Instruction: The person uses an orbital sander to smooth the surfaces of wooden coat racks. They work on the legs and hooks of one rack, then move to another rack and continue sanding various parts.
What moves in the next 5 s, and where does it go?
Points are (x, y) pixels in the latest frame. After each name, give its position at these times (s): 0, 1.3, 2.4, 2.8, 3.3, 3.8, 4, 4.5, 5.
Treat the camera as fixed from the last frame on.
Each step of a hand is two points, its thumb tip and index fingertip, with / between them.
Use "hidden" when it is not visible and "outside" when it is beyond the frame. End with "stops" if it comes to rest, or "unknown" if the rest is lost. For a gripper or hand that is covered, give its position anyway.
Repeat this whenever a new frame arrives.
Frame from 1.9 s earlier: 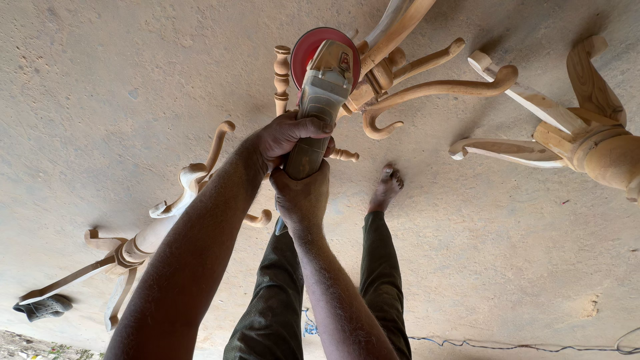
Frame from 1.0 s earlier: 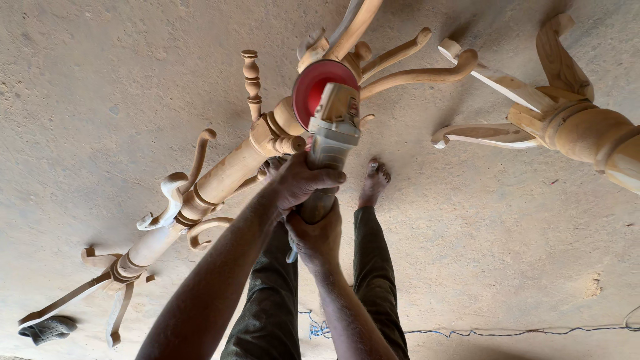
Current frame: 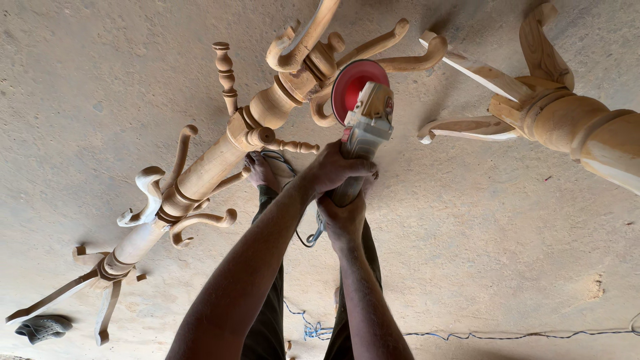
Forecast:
sander with red disc: (365, 130) (327, 146) (343, 127) (332, 145) (331, 138) (331, 134) (338, 129) (328, 138) (325, 112)
left hand: (375, 171)/(370, 162) (350, 169)/(353, 165) (365, 143)/(371, 144) (352, 160)/(359, 161) (352, 153)/(359, 156) (353, 150)/(360, 153) (360, 144)/(367, 148) (352, 155)/(358, 157) (351, 130)/(355, 133)
right hand: (314, 190)/(336, 173) (323, 216)/(354, 195) (342, 196)/(374, 176) (334, 210)/(366, 189) (336, 206)/(367, 184) (338, 204)/(369, 179) (341, 199)/(374, 175) (333, 207)/(366, 182) (335, 187)/(366, 160)

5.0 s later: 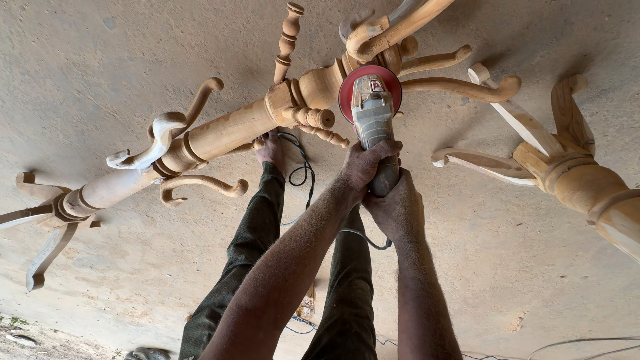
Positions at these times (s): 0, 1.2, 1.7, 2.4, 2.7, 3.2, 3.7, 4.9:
sander with red disc: (373, 120) (377, 130) (372, 131) (444, 126) (440, 124) (457, 138) (416, 139) (418, 133)
left hand: (399, 147)/(393, 148) (400, 156)/(391, 154) (396, 158)/(386, 156) (461, 164)/(451, 165) (455, 160)/(446, 160) (464, 184)/(444, 169) (433, 178)/(420, 165) (428, 176)/(416, 166)
right hand: (361, 195)/(395, 177) (360, 200)/(391, 183) (354, 202)/(385, 185) (398, 197)/(432, 189) (395, 193)/(428, 185) (398, 192)/(437, 180) (381, 188)/(419, 170) (376, 186)/(412, 175)

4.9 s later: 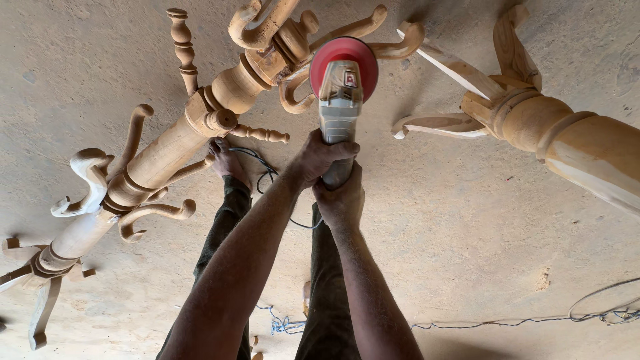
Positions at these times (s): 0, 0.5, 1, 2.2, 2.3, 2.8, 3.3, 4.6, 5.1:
sander with red disc: (340, 106) (350, 101) (338, 171) (293, 349) outside outside outside outside outside
wooden coat rack: (153, 166) (153, 166) (153, 166) (153, 166) (153, 166) (153, 166) (153, 166) (61, 234) (68, 219)
left hand: (360, 149)/(354, 142) (366, 140)/(363, 136) (360, 222)/(346, 199) outside/(308, 350) outside outside outside outside outside
right hand: (309, 172)/(347, 151) (314, 172)/(349, 158) (291, 242)/(333, 214) outside/(300, 348) outside outside outside outside outside

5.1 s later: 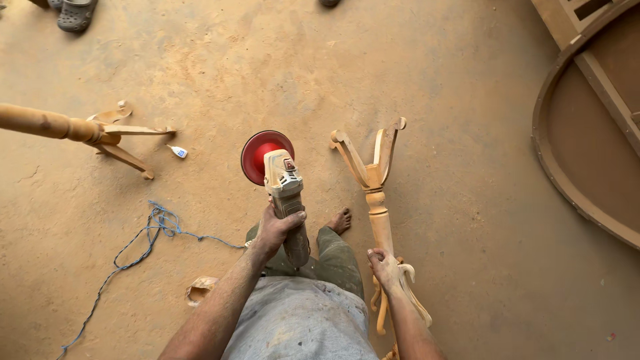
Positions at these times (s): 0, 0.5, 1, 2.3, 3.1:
sander with red disc: (285, 192) (293, 189) (297, 200) (286, 198) (292, 196)
wooden coat rack: (392, 285) (389, 279) (390, 264) (389, 244) (395, 224)
left hand: (302, 215)/(298, 206) (306, 199)/(305, 198) (306, 209)/(303, 210) (298, 204)/(297, 207) (303, 207)/(300, 208)
right hand: (364, 243)/(370, 244) (344, 200)/(363, 192) (353, 185)/(365, 171) (375, 180)/(383, 176) (355, 196)/(366, 195)

